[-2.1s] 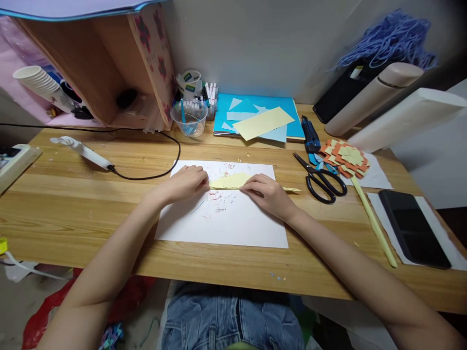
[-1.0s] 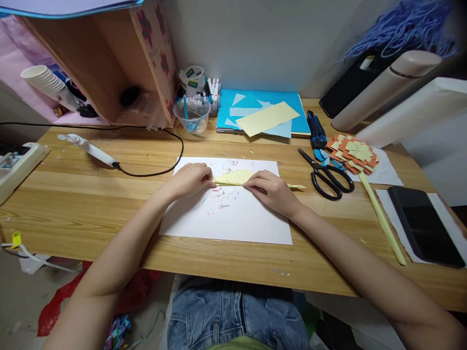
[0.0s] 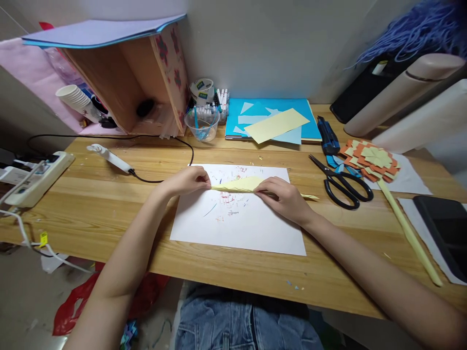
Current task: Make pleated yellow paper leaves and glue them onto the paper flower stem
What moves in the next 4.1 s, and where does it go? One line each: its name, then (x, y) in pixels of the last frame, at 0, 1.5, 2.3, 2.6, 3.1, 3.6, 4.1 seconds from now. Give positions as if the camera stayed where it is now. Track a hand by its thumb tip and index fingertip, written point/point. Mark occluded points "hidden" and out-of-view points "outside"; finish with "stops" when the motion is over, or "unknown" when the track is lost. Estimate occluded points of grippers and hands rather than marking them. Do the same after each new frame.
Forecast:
pleated yellow paper leaf: (248, 187) (251, 185) (259, 187) (259, 193) (257, 198) (253, 196) (249, 197)
left hand: (210, 186)/(210, 187) (225, 187)/(219, 184) (251, 189)/(253, 187) (254, 189)/(254, 193) (253, 192)/(249, 196) (240, 190)/(250, 191) (229, 197)/(236, 193)
right hand: (260, 193)/(255, 194) (260, 193)/(255, 194) (263, 190)/(260, 192) (266, 193)/(264, 194) (266, 192)/(258, 195) stops

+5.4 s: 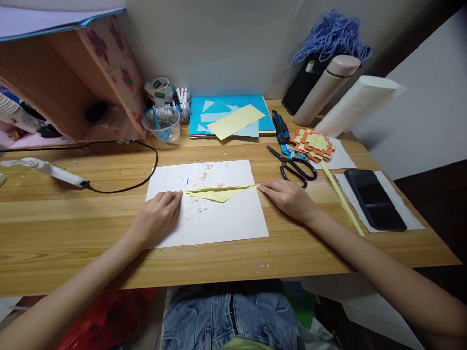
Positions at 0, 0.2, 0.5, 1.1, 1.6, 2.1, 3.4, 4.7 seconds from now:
left hand: (177, 204)/(184, 195) (175, 205)/(179, 195) (168, 195)/(168, 193) (217, 191)/(216, 191) (219, 193)/(218, 189) (216, 194)/(218, 195) (202, 198)/(189, 201) (217, 194)/(224, 189)
right hand: (267, 192)/(257, 189) (268, 190)/(260, 188) (267, 190)/(262, 188) (265, 189)/(258, 187) (229, 189)/(228, 187) (230, 190)/(231, 193) (245, 187)/(252, 187) (259, 184)/(265, 183)

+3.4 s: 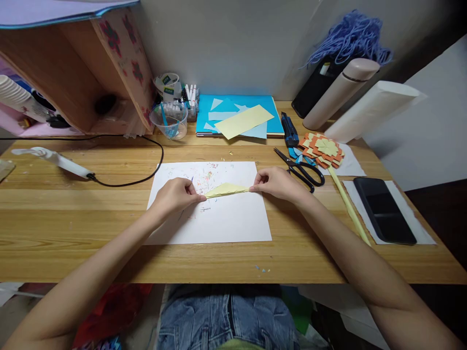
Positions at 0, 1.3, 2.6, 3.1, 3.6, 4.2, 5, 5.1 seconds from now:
left hand: (206, 197)/(193, 199) (222, 194)/(229, 189) (230, 192)/(236, 190) (227, 194)/(225, 197) (222, 193)/(227, 194) (203, 202)/(212, 200) (194, 205)/(201, 197) (191, 206)/(199, 196)
right hand: (250, 189)/(257, 189) (264, 186)/(271, 186) (240, 190)/(239, 190) (239, 191)/(236, 194) (239, 190)/(236, 193) (245, 194)/(235, 196) (261, 193)/(251, 190) (265, 193)/(254, 189)

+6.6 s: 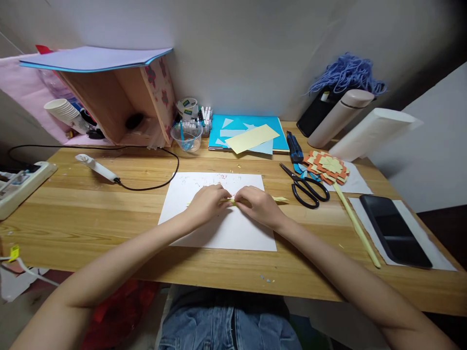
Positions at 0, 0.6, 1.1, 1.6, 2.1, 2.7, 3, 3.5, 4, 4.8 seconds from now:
right hand: (238, 201)/(236, 203) (241, 199)/(236, 203) (237, 203)/(236, 204) (244, 199)/(246, 200) (247, 199)/(253, 199) (252, 197)/(254, 198) (250, 192)/(249, 191) (243, 202)/(238, 204) (240, 204)/(239, 207) (246, 204)/(242, 205)

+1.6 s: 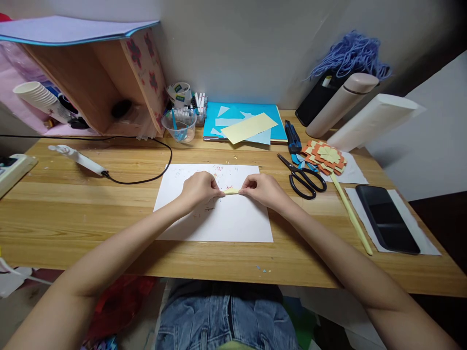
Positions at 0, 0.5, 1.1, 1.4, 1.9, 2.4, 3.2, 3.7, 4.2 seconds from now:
pleated yellow paper leaf: (231, 192) (233, 192) (236, 190) (235, 189) (233, 197) (231, 196) (232, 197) (231, 183) (228, 176)
left hand: (224, 195)/(217, 194) (222, 192)/(224, 190) (228, 190)/(227, 192) (226, 189)/(225, 191) (228, 194)/(230, 198) (222, 197)/(224, 198) (223, 195)/(224, 199) (221, 182)/(223, 186) (222, 177)/(223, 179)
right hand: (240, 191)/(243, 192) (244, 191)/(250, 191) (248, 189)/(251, 190) (247, 184)/(245, 183) (239, 195)/(234, 197) (237, 196)/(235, 200) (242, 196)/(238, 198) (239, 184)/(236, 185) (235, 176)/(231, 177)

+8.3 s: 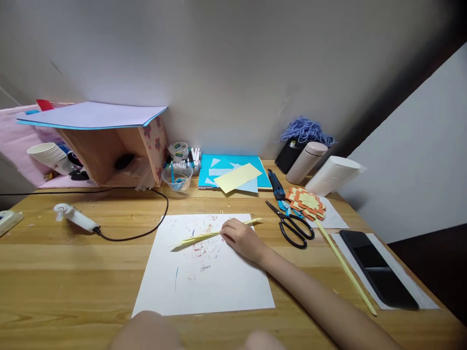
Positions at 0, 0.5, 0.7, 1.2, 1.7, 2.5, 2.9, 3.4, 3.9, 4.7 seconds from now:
pleated yellow paper leaf: (217, 233) (219, 230) (219, 230) (223, 220) (217, 226) (219, 228) (219, 233) (217, 235) (218, 232) (221, 233)
right hand: (224, 232)/(223, 238) (224, 231)/(223, 236) (224, 231)/(223, 235) (229, 222)/(226, 225) (225, 229)/(221, 229) (226, 231)/(222, 231) (227, 241)/(218, 244) (221, 250)/(216, 251) (224, 242)/(216, 242) (228, 235)/(222, 236)

